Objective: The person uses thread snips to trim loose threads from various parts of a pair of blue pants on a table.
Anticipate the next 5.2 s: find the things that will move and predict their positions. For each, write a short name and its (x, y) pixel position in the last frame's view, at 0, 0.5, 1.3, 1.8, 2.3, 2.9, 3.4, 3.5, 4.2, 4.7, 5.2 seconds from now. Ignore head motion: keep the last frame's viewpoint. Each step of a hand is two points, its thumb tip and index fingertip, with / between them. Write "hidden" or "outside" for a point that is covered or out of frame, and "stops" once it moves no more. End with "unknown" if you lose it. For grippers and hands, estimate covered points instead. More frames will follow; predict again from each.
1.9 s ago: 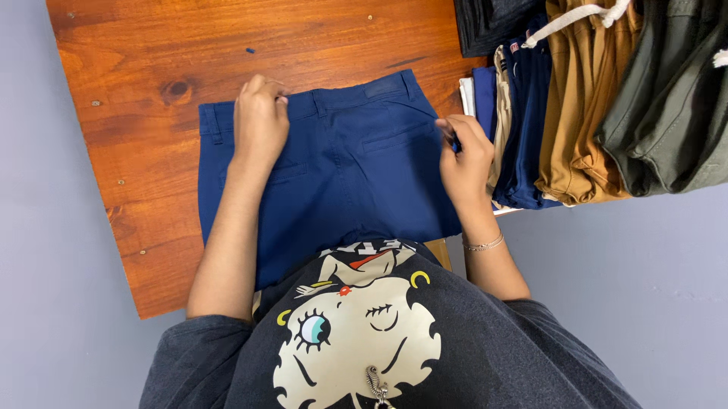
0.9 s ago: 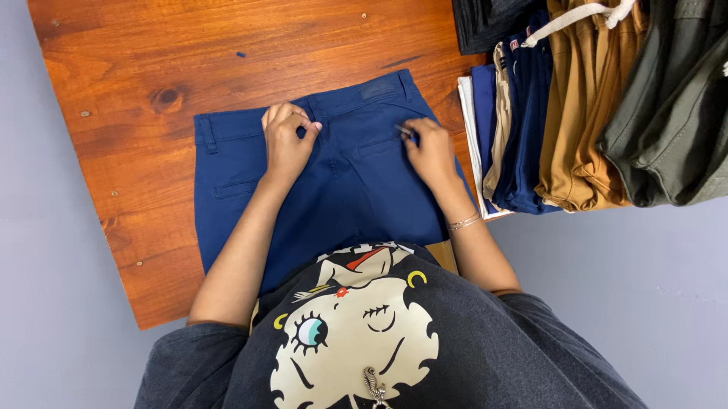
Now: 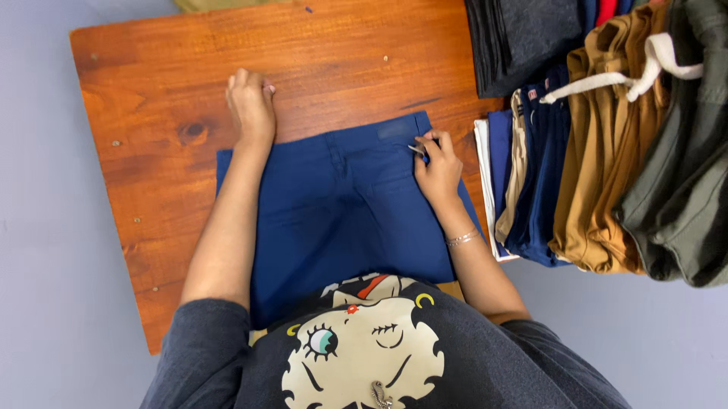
blue cargo pants: (347, 216) (347, 216) (347, 216) (347, 216) (345, 205) (338, 262) (389, 222) (401, 213) stops
thread snips: (420, 151) (418, 159) (431, 133) (439, 120) (465, 141) (455, 125) (444, 108) (441, 104) (374, 181) (419, 232) (387, 235)
left hand: (275, 82)/(271, 83) outside (339, 13)/outside (357, 176)/(344, 139) (241, 199)/(220, 197) (179, 262)/(176, 266) unknown
right hand: (420, 157)/(415, 140) (419, 165)/(414, 149) (427, 134)/(425, 123) (433, 115)/(440, 122) (457, 142)/(466, 139) (511, 180)/(519, 183) unknown

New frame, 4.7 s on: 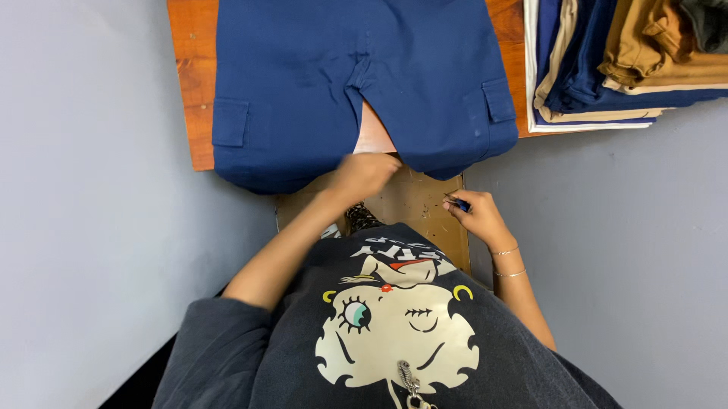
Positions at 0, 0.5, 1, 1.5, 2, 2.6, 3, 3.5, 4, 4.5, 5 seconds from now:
thread snips: (457, 203) (425, 201) (398, 182) (373, 181) (348, 123) (371, 157) (371, 159) (371, 157) (371, 156) (358, 139) (357, 143)
left hand: (404, 168)/(409, 164) (298, 111)/(295, 117) (301, 132)/(299, 130) (330, 117)/(324, 122) (349, 106)/(343, 118) (305, 185)/(304, 187) (323, 134)/(334, 136) (330, 135)/(330, 139) (340, 135)/(340, 141) (340, 142)/(342, 145) (338, 145)/(341, 150)
right hand: (446, 210)/(447, 211) (424, 211)/(421, 205) (391, 196)/(388, 179) (371, 192)/(367, 178) (346, 128)/(347, 116) (369, 167)/(370, 157) (367, 167)/(368, 155) (367, 166)/(368, 154) (369, 165)/(369, 153) (357, 142)/(355, 131) (358, 144)/(355, 136)

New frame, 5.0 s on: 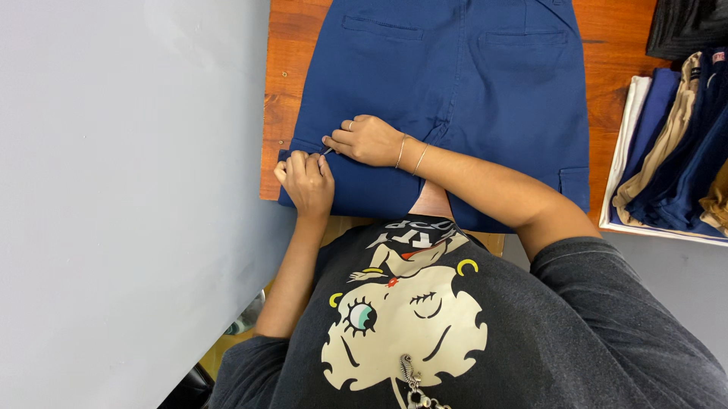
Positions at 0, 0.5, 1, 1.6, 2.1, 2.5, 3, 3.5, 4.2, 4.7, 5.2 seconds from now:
thread snips: (328, 151) (329, 152) (325, 151) (336, 148) (344, 118) (331, 131) (345, 141) (340, 149) (369, 146) (363, 121) (363, 134)
left hand: (318, 157)/(319, 161) (322, 157)/(323, 158) (324, 154)/(323, 158) (280, 189)/(287, 196) (322, 182)/(328, 180) (337, 143)/(334, 148) (334, 152)/(331, 155) (332, 153)/(330, 156) (290, 195)/(291, 196) (336, 148)/(338, 138) (347, 131)/(343, 135)
right hand: (328, 153)/(324, 145) (329, 155)/(324, 147) (323, 158)/(320, 152) (334, 155)/(332, 140) (333, 128)/(336, 129) (322, 141)/(326, 141) (349, 151)/(341, 136) (341, 152)/(338, 143) (367, 157)/(366, 140) (360, 127)/(355, 116) (362, 148)/(359, 130)

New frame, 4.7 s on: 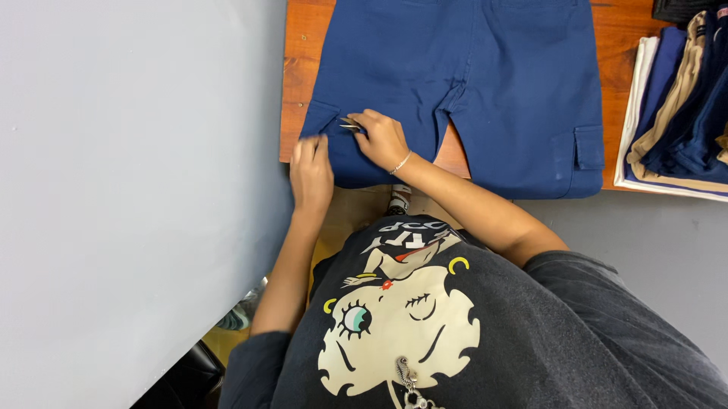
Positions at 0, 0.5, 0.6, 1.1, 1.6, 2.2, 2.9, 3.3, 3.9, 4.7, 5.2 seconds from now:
thread snips: (351, 125) (351, 138) (352, 141) (337, 145) (332, 146) (346, 120) (404, 187) (459, 144) (408, 177) (395, 162) (393, 159)
left hand: (326, 152)/(327, 143) (336, 136)/(332, 139) (335, 136)/(332, 140) (322, 143)/(323, 146) (319, 142)/(321, 145) (302, 239)/(296, 241) (316, 171)/(309, 142) (356, 171)/(356, 178) (384, 145)/(385, 147) (388, 156)/(383, 164) (386, 152)/(380, 159)
right hand: (348, 131)/(343, 120) (352, 152)/(348, 134) (352, 156)/(349, 138) (342, 156)/(339, 144) (335, 153)/(334, 150) (346, 123)/(348, 121) (397, 195)/(403, 195) (450, 151)/(443, 140) (416, 174)/(401, 172) (399, 169)/(396, 158) (400, 166)/(395, 157)

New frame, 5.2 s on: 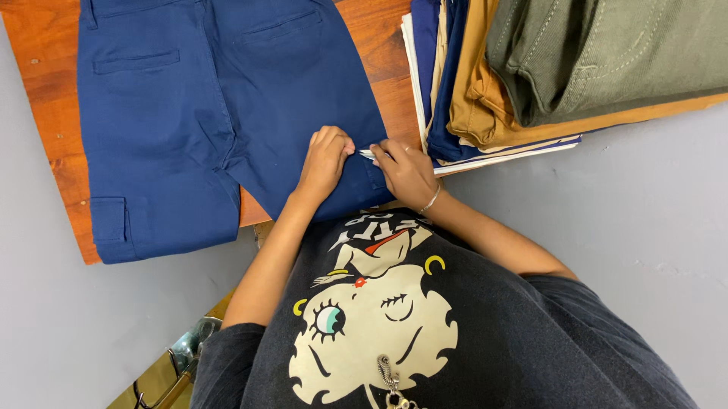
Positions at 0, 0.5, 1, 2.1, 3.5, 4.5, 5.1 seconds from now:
thread snips: (369, 155) (375, 158) (376, 158) (399, 180) (364, 149) (396, 163) (401, 137)
left hand: (361, 148)/(355, 155) (356, 149)/(351, 157) (276, 192)/(276, 193) (264, 204)/(262, 211) (359, 150)/(357, 152) (298, 213)/(290, 208) (365, 172)/(359, 169)
right hand: (375, 163)/(370, 152) (378, 167)/(377, 152) (378, 169)/(380, 152) (398, 186)/(396, 184) (373, 157)/(366, 145) (394, 168)/(392, 162) (389, 143)/(382, 152)

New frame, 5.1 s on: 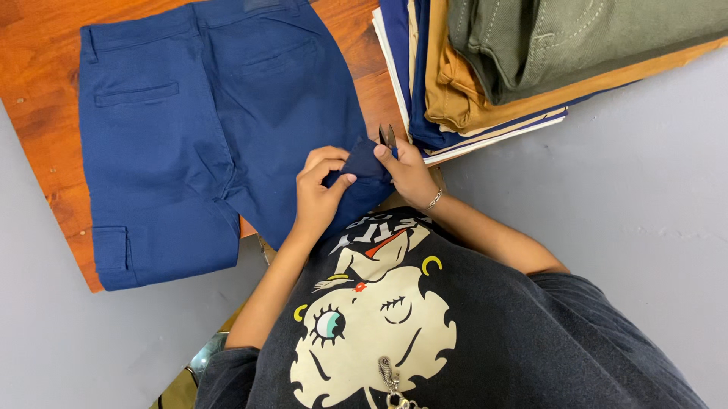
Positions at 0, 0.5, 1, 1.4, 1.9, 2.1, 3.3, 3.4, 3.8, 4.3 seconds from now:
blue cargo pants: (225, 142) (227, 140) (223, 143) (228, 139) (238, 136) (240, 136) (237, 143) stops
thread snips: (388, 140) (371, 156) (381, 143) (374, 115) (364, 95) (368, 104) (363, 108) (367, 109) (376, 171) (392, 160)
left hand: (356, 177)/(350, 175) (323, 174)/(315, 167) (354, 199)/(349, 197) (310, 203)/(297, 201) (337, 227)/(333, 230) (330, 217)/(335, 214) (355, 194)/(358, 182) (357, 191)/(358, 172) (357, 179)/(364, 164) (368, 181)/(365, 187)
right hand: (377, 146)/(371, 156) (354, 174)/(369, 175) (366, 152)/(365, 160) (352, 119)/(351, 130) (346, 101)/(353, 113) (351, 114)/(356, 124) (341, 115)/(343, 122) (349, 116)/(349, 118) (367, 180)/(375, 175) (376, 185)/(382, 179)

